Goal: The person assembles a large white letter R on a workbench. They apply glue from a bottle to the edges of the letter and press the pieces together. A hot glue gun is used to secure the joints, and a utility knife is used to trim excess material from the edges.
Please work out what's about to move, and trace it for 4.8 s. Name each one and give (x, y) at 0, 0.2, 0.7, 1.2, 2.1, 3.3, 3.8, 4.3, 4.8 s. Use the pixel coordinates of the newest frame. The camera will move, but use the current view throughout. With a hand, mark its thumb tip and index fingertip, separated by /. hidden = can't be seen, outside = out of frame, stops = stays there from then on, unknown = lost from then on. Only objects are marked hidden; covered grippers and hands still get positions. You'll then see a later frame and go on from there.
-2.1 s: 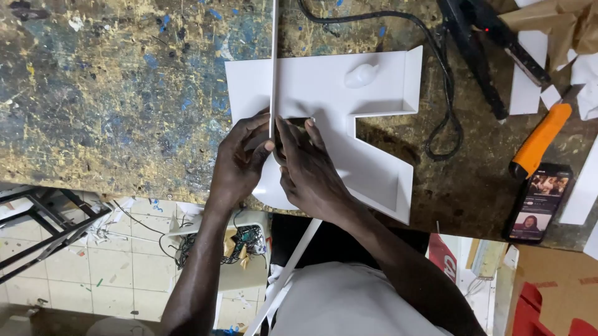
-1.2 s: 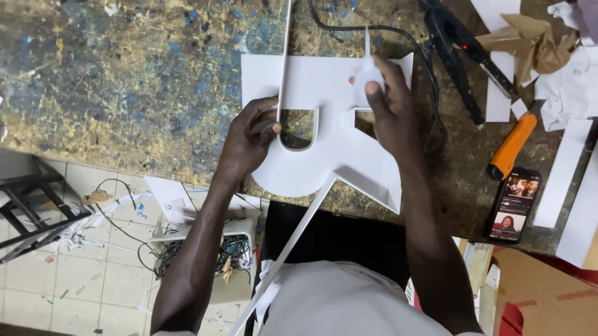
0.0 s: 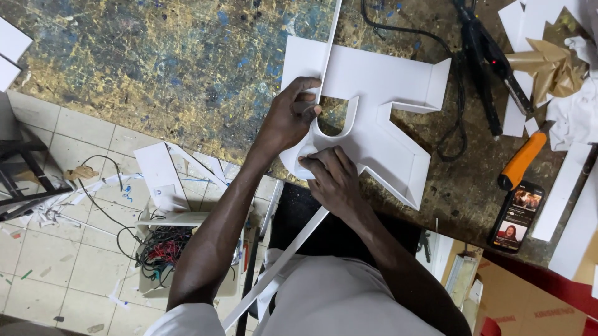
small translucent glue bottle: (306, 163) (305, 162) (307, 164) (310, 169) (368, 173) (379, 121) (377, 123) (375, 123) (392, 101)
left hand: (321, 103)/(318, 80) (321, 103)/(318, 79) (321, 103)/(318, 78) (322, 104)/(319, 80) (320, 108)/(318, 83) (324, 100)/(322, 80) (324, 100)/(324, 80) (323, 102)/(321, 81) (318, 106)/(308, 93)
right hand: (312, 162)/(301, 162) (310, 160)/(301, 161) (312, 163)/(301, 165) (314, 169)/(305, 170) (357, 170)/(378, 169) (368, 128)/(376, 109) (367, 130)/(375, 111) (367, 129)/(376, 111) (381, 108)/(397, 71)

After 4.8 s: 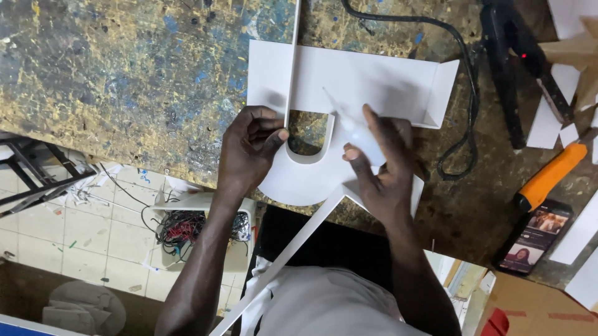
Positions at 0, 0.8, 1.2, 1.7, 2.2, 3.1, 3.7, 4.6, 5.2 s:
small translucent glue bottle: (363, 140) (254, 71) (255, 71) (249, 74) (242, 94) (412, 105) (385, 122) (303, 76) (302, 79)
left hand: (285, 131)/(274, 115) (280, 131)/(261, 117) (280, 131)/(262, 119) (278, 129)/(260, 121) (279, 134)/(249, 122) (287, 131)/(254, 110) (287, 130)/(265, 118) (284, 129)/(283, 123) (284, 129)/(283, 122)
right hand: (350, 147)/(368, 104) (236, 86)/(255, 81) (239, 87)/(257, 73) (233, 91)/(246, 75) (225, 107)/(242, 92) (420, 103)/(434, 91) (377, 133)/(380, 103) (280, 82)/(285, 74) (280, 84)/(284, 79)

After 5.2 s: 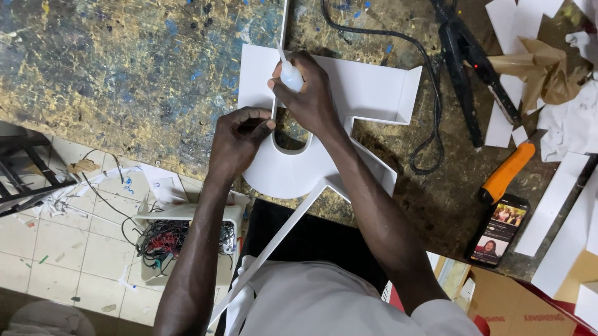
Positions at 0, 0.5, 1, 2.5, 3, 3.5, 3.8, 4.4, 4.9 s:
large white letter R with raised edge strips: (322, 131) (322, 131) (322, 131) (323, 158) (307, 167) (294, 184) (291, 180) (299, 185) (301, 184)
small translucent glue bottle: (291, 77) (290, 78) (289, 79) (367, 151) (348, 173) (323, 208) (319, 208) (341, 213) (346, 208)
left hand: (274, 121)/(273, 116) (273, 121)/(272, 117) (278, 114)/(274, 116) (284, 113)/(284, 111) (277, 116)/(279, 114) (293, 125)/(298, 121) (299, 123)/(304, 122) (301, 132)/(304, 131) (301, 131)/(306, 130)
right hand: (271, 80)/(275, 76) (269, 80)/(274, 78) (269, 82)/(275, 83) (350, 154)/(351, 146) (330, 172)/(334, 168) (309, 205)/(312, 201) (305, 207)/(304, 201) (323, 208)/(323, 205) (327, 204)/(325, 202)

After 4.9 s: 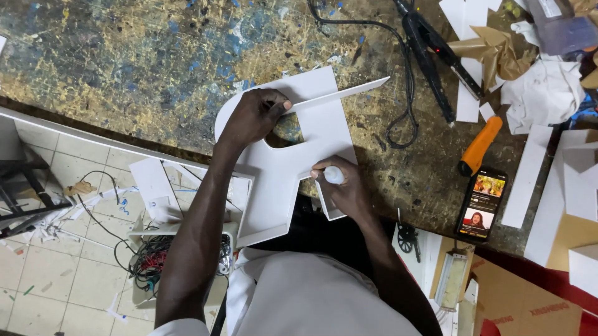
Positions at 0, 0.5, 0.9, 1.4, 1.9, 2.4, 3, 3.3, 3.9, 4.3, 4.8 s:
large white letter R with raised edge strips: (290, 156) (290, 155) (289, 155) (289, 155) (289, 155) (289, 155) (288, 157) (291, 158) (292, 157) (293, 145) (291, 143)
small translucent glue bottle: (333, 175) (329, 116) (324, 110) (324, 111) (313, 64) (292, 55) stops
left hand: (287, 103)/(292, 104) (291, 104)/(292, 105) (290, 104)/(292, 103) (289, 107)/(296, 105) (287, 108)/(289, 115) (290, 109)/(295, 99) (283, 109)/(269, 99) (216, 172)/(216, 184) (262, 199)/(221, 174) (245, 175)/(220, 142) (292, 85)/(304, 85)
right hand: (315, 172)/(314, 171) (311, 110)/(310, 95) (307, 103)/(308, 104) (307, 104)/(307, 105) (294, 69)/(319, 63) (308, 89)/(304, 79) (297, 105)/(294, 106) (295, 105)/(292, 104) (300, 102)/(294, 100) (312, 91)/(306, 90) (311, 90)/(305, 92)

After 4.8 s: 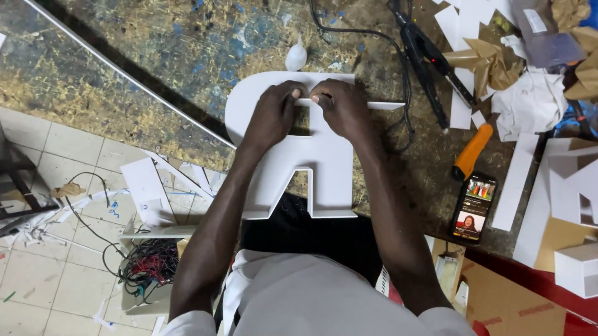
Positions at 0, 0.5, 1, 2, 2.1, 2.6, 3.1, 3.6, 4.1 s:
left hand: (297, 90)/(308, 90) (296, 84)/(305, 90) (290, 95)/(298, 95) (286, 103)/(297, 100) (285, 104)/(295, 100) (289, 99)/(293, 105) (298, 96)/(295, 104) (300, 104)/(308, 101) (297, 106)/(308, 100)

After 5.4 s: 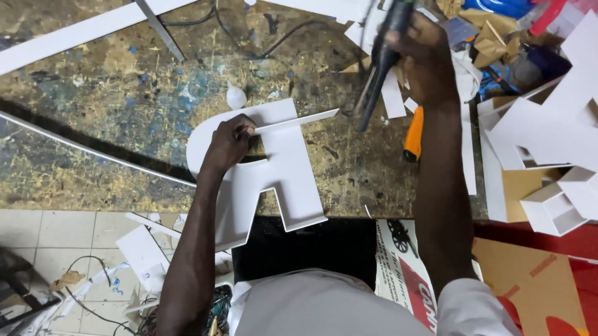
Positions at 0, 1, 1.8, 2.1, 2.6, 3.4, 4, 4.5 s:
black corded heating tongs: (385, 47) (278, 98) (275, 106) (278, 107) stops
right hand: (391, 39)/(386, 26) (251, 124)/(257, 93) (249, 136)/(252, 106) (249, 136)/(254, 112) (251, 136)/(256, 110) (255, 137)/(259, 109) stops

